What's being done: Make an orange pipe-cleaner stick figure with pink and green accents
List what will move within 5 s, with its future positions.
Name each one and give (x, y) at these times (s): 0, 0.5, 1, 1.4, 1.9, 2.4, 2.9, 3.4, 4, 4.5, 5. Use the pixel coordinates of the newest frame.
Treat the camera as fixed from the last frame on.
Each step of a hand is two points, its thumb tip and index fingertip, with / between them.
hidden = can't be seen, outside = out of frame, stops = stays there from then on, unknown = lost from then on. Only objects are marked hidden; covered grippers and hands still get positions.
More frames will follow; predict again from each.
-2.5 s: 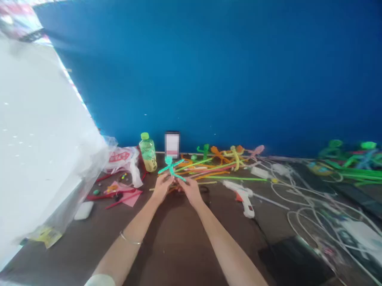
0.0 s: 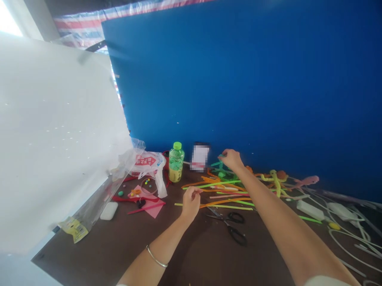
pair of orange pipe cleaners: hidden hidden hidden hidden (212, 186) (220, 180) (215, 178) (206, 162) (210, 175) (202, 155) (206, 172)
light green pipe cleaner: (220, 183) (220, 183) (220, 183) (220, 183) (220, 183) (220, 183) (220, 183) (215, 160) (215, 183) stops
left hand: (197, 195)/(202, 192) (197, 195)/(203, 193) (198, 196)/(203, 193) (195, 197)/(200, 194) (218, 207)/(214, 205) (209, 182)/(211, 181) (207, 182)/(206, 184) (208, 176)/(211, 175) (203, 185)/(201, 183) (200, 165)/(198, 169) unknown
right hand: (218, 156)/(221, 155) (222, 153)/(227, 154) (258, 149)/(246, 148) (203, 218)/(201, 219) (200, 224)/(200, 222) (196, 224)/(197, 224) (196, 224)/(197, 224) (197, 222)/(196, 222) (197, 222)/(196, 222) (197, 222)/(196, 221) (204, 214)/(200, 213)

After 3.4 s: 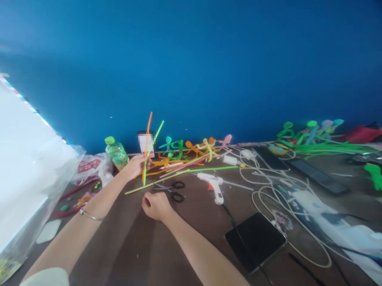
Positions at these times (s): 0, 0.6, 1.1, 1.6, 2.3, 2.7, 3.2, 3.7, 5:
pair of orange pipe cleaners: (147, 147) (158, 157) (144, 141) (150, 155) (158, 178) (153, 175) (153, 182) (154, 183) (149, 182)
light green pipe cleaner: (153, 143) (152, 162) stops
left hand: (149, 158)/(152, 157) (151, 168)/(151, 167) (142, 151)/(144, 156) unknown
right hand: (146, 201)/(147, 201) (146, 201)/(147, 201) (146, 200)/(146, 201) (149, 192)/(148, 193) (162, 180)/(160, 179) (164, 180)/(161, 173) (160, 185)/(152, 180) (159, 186)/(152, 182) (159, 182)/(157, 180)

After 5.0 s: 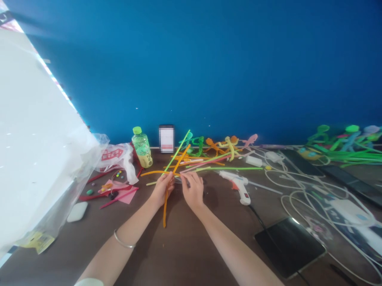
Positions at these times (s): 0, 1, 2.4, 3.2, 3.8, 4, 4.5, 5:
pair of orange pipe cleaners: (171, 176) (176, 175) (179, 176) (182, 174) (187, 171) (185, 172) (184, 173) (182, 180)
left hand: (173, 172)/(171, 177) (175, 175)/(177, 175) (173, 174)/(176, 175) (164, 169)/(166, 170) (166, 171)/(169, 173) (169, 171)/(171, 173) (177, 177)/(180, 178) (179, 181)/(180, 178)
right hand: (183, 177)/(180, 175) (179, 179)/(177, 176) (181, 176)/(180, 174) (184, 174)/(184, 171) (189, 172)/(189, 168) (187, 172)/(188, 169) (184, 177)/(180, 173) (185, 187)/(178, 184)

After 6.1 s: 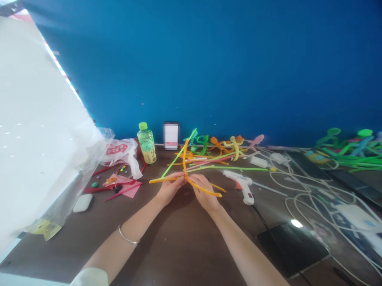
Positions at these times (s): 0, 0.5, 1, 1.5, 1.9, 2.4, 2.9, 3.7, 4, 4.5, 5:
pair of orange pipe cleaners: (186, 178) (188, 179) (190, 178) (189, 178) (190, 180) (191, 176) (193, 180) (189, 180) (189, 176) stops
left hand: (184, 178)/(185, 174) (187, 180)/(189, 178) (187, 180)/(189, 177) (188, 180)/(189, 178) (187, 179)/(188, 178) (182, 175)/(185, 176) (182, 174)/(193, 178) (174, 171)/(179, 169) (172, 169)/(174, 168) (169, 167)/(168, 166) (171, 168)/(170, 167)
right hand: (192, 183)/(186, 178) (191, 181)/(189, 183) (192, 180)/(191, 179) (191, 179)/(190, 177) (189, 181)/(188, 182) (194, 175)/(191, 174) (190, 181)/(186, 180) (188, 182)/(186, 180) (193, 176)/(191, 176) (201, 173)/(202, 174) (203, 172)/(202, 173)

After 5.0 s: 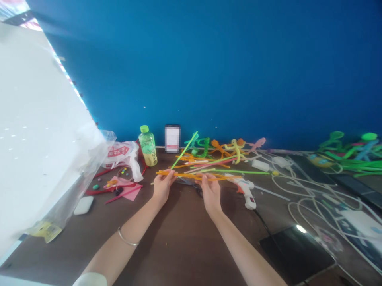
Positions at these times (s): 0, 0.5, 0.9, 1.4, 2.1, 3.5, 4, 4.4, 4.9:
pair of orange pipe cleaners: (190, 176) (190, 179) (192, 179) (192, 180) (192, 178) (192, 177) (191, 181) (186, 181) (184, 182)
left hand: (172, 171)/(170, 170) (175, 173)/(173, 171) (173, 171)/(173, 171) (169, 169)/(172, 171) (162, 168)/(167, 174) (157, 167)/(163, 173) stops
right hand: (204, 175)/(203, 176) (195, 179)/(195, 177) (198, 178)/(199, 176) (195, 180)/(200, 177) (200, 176)/(203, 177) (224, 169)/(219, 177) (223, 170)/(216, 174) (194, 183)/(195, 173) (193, 184)/(191, 180)

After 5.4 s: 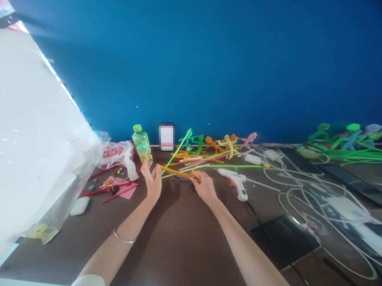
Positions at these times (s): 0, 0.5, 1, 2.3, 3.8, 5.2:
left hand: (159, 169)/(153, 161) (182, 185)/(184, 176) (180, 185)/(185, 182) (176, 180)/(178, 178) (177, 183)/(180, 181) (178, 180)/(183, 176)
right hand: (192, 178)/(190, 175) (186, 182)/(185, 180) (188, 182)/(186, 180) (187, 181)/(180, 173) (186, 181)/(187, 183) (187, 180)/(182, 178)

